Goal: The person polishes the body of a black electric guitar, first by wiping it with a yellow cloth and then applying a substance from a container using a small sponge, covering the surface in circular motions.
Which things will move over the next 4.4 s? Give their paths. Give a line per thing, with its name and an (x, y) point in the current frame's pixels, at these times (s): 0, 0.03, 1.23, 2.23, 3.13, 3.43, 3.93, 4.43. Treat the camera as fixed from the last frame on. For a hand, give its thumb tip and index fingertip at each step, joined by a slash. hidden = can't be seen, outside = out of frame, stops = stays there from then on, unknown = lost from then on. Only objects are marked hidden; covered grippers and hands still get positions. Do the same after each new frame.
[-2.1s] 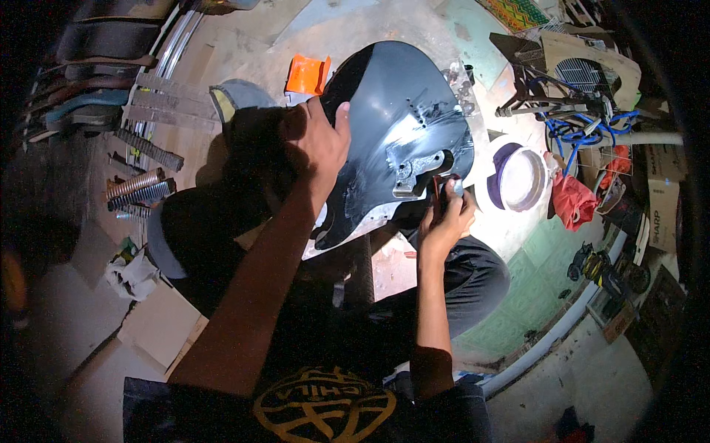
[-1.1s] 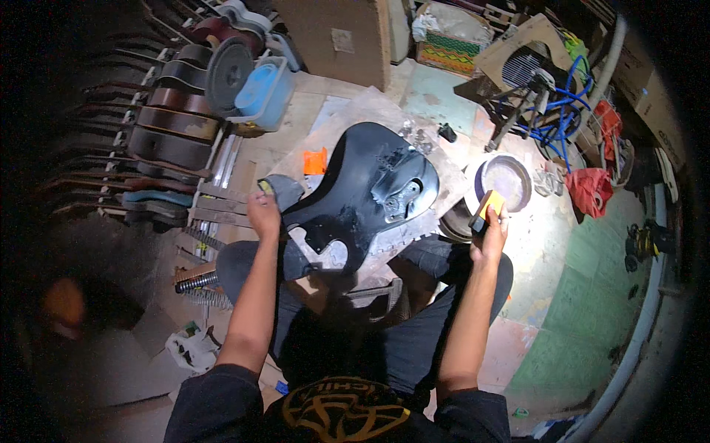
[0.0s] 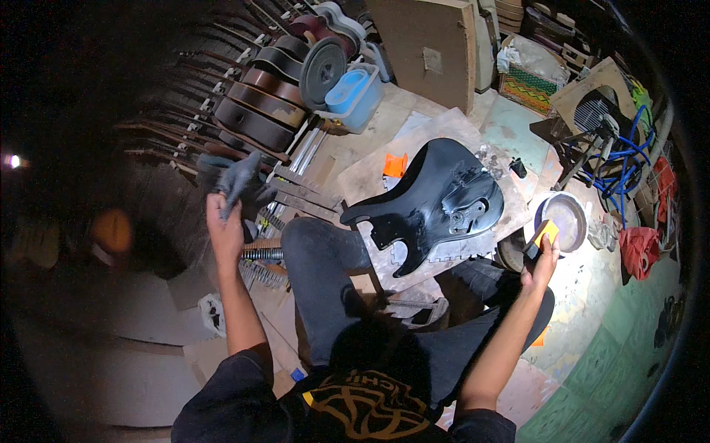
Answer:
black electric guitar body: (433, 205) (433, 205) (433, 205) (431, 189) (438, 187) (442, 191) (438, 196) (430, 191)
yellow and grey cloth: (240, 181) (243, 185) (340, 207) (482, 193) (454, 210) (406, 198) (444, 163) (481, 182)
orange and black sponge block: (541, 239) (542, 239) (532, 239) (444, 257) (446, 260) (444, 256) (436, 255) (438, 257)
left hand: (235, 204)/(225, 210) (238, 209)/(230, 213) (304, 187)/(304, 187) (480, 217)/(500, 202) (438, 244)/(456, 229) (404, 232)/(411, 213) (459, 195)/(465, 172) (488, 213)/(501, 197)
right hand: (547, 234)/(552, 229) (547, 233)/(551, 229) (535, 234)/(542, 229) (440, 257)/(476, 244) (440, 253)/(480, 239) (441, 254)/(479, 240) (435, 253)/(458, 243) (438, 255)/(472, 245)

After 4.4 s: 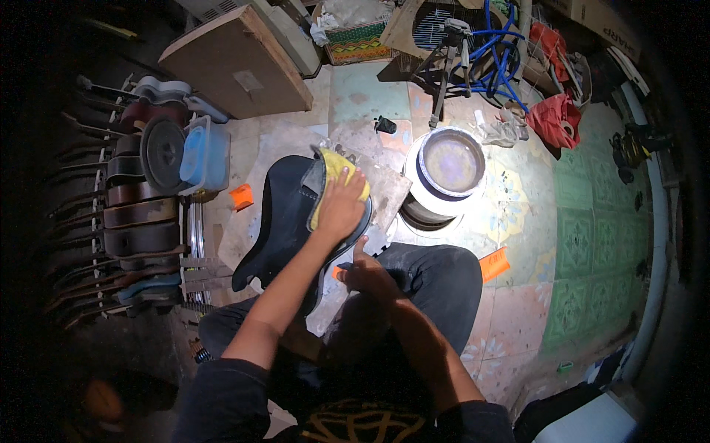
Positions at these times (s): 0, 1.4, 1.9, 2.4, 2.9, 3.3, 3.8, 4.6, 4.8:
black electric guitar body: (297, 219) (308, 213) (318, 214) (307, 217) (320, 211) (311, 220) stops
yellow and grey cloth: (336, 183) (315, 253) (298, 244) (264, 227) (292, 234) (262, 350) (228, 368) (205, 352) (205, 352)
orange and black sponge block: (342, 275) (355, 271) (354, 270) (345, 272) (355, 271) (358, 265) (371, 266) stops
left hand: (362, 208)/(367, 183) (324, 274)/(328, 246) (300, 258)/(302, 237) (291, 232)/(286, 210) (313, 252)/(310, 227) (250, 327)/(262, 314) (211, 357)/(201, 341) (350, 257)/(335, 228) (349, 260)/(338, 229)
right hand: (340, 273)/(369, 240) (343, 267)/(377, 229) (341, 270)/(373, 232) (338, 272)/(369, 233) (344, 269)/(376, 232) (350, 263)/(380, 224) (363, 269)/(378, 227) (367, 270)/(378, 214) (368, 270)/(378, 213)

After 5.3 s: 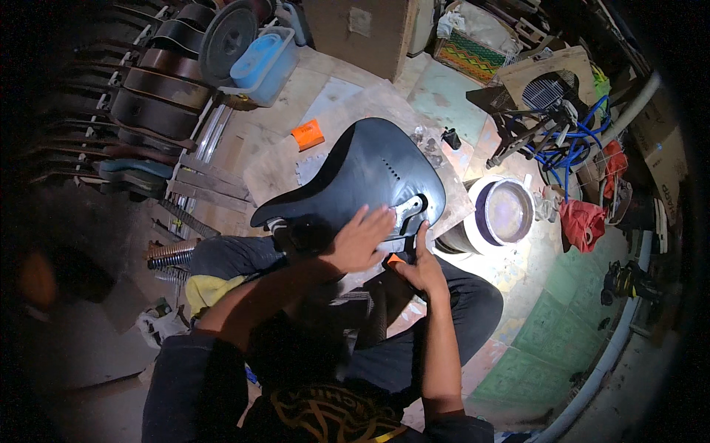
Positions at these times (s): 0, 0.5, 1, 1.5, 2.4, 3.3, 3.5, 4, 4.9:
orange and black sponge block: (397, 264) (393, 264) (394, 278) (395, 291) stops
left hand: (385, 247)/(393, 215) (426, 184)/(423, 154) (419, 177)/(420, 147) (430, 192)/(435, 162) (414, 249)/(432, 221) (378, 229)/(388, 197) (361, 186)/(350, 154) (350, 163)/(328, 138) (421, 246)/(438, 224)
right hand: (398, 266)/(431, 220) (391, 269)/(424, 222) (393, 279)/(429, 245) (392, 291)/(406, 270) (386, 292)/(400, 274) (388, 290)/(401, 271) (384, 289)/(397, 266) (384, 287)/(396, 262) (387, 289)/(397, 270)

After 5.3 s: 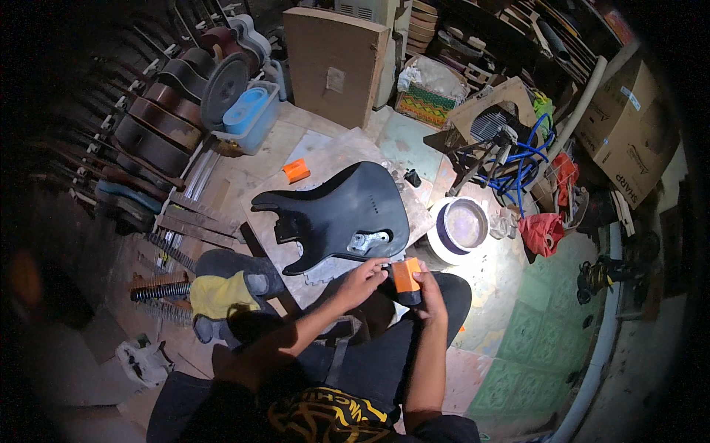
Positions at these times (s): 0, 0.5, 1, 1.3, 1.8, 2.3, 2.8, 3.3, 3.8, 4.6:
black electric guitar body: (342, 216) (342, 216) (340, 215) (346, 216) (352, 221) (353, 218) (350, 220) (329, 231) (333, 229) (327, 230)
orange and black sponge block: (406, 279) (378, 307) (442, 281) (444, 281) (421, 280) (393, 277) (391, 256) (402, 236) (395, 265) (443, 206)
left hand: (383, 275)/(385, 262) (370, 305)/(368, 293) (317, 273)/(304, 254) (342, 284)/(327, 272) (327, 273)/(317, 242) (309, 273)/(301, 246) (330, 288)/(312, 270) (354, 296)/(335, 290) (309, 203)/(288, 186) (285, 248)/(264, 252)
right hand: (412, 274)/(403, 261) (384, 304)/(376, 292) (452, 276)/(441, 266) (457, 277)/(443, 264) (427, 276)/(424, 268) (392, 274)/(398, 268) (384, 255)/(400, 252) (396, 237)/(411, 228) (393, 262)/(401, 259) (443, 202)/(440, 203)

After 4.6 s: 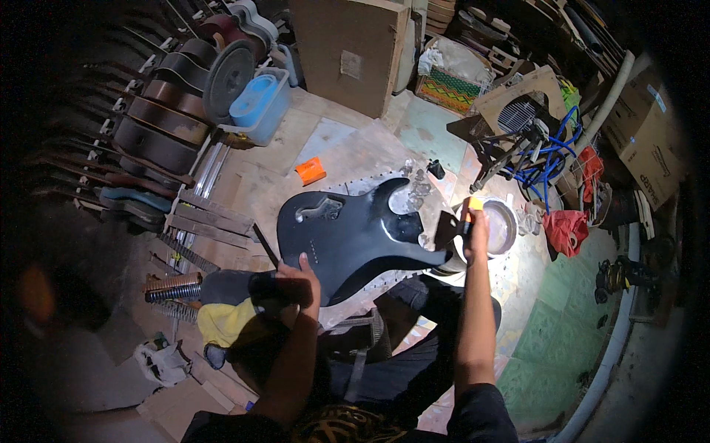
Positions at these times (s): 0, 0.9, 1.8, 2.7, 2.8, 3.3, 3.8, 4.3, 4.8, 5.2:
black electric guitar body: (346, 238) (355, 236) (351, 253) stops
orange and black sponge block: (472, 210) (493, 230) (377, 246) (403, 177) (401, 196) (383, 214) (411, 180) (377, 218) (400, 177) (420, 177)
left hand: (301, 255)/(279, 259) (291, 217)/(277, 216) (338, 240)/(320, 222) (343, 242)/(324, 223) (347, 242)/(329, 224) (341, 242)/(323, 224) (349, 242)/(332, 224) (340, 241)/(321, 225) (344, 240)/(326, 224) (347, 242)/(330, 224)
right hand: (471, 207)/(468, 206) (488, 235)/(497, 225) (377, 250)/(372, 228) (398, 188)/(397, 169) (401, 202)/(403, 188) (386, 229)/(380, 204) (402, 191)/(405, 176) (381, 229)/(372, 206) (394, 195)/(393, 177) (408, 193)/(410, 178)

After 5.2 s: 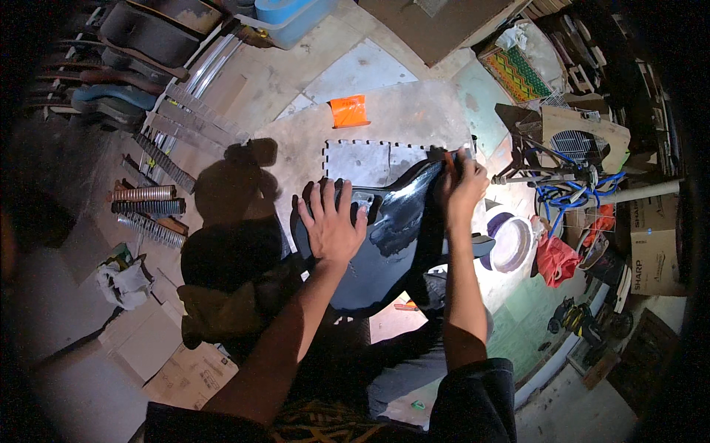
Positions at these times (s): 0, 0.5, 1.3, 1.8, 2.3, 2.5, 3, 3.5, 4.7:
orange and black sponge block: (459, 162) (395, 216) (390, 216) (411, 176) (405, 202) (448, 157) (403, 198) (439, 168) (441, 167)
left hand: (359, 213)/(344, 186) (346, 210)/(336, 184) (344, 214)/(337, 186) (346, 216)/(339, 188) (342, 214)/(336, 185) (345, 216)/(339, 186) (341, 214)/(335, 185) (347, 213)/(341, 184) (347, 216)/(340, 188)
right hand: (440, 173)/(449, 157) (393, 225)/(397, 199) (385, 226)/(378, 202) (408, 190)/(410, 160) (409, 212)/(414, 185) (438, 168)/(445, 147) (400, 215)/(401, 189) (431, 181)/(438, 155) (435, 174)/(444, 159)

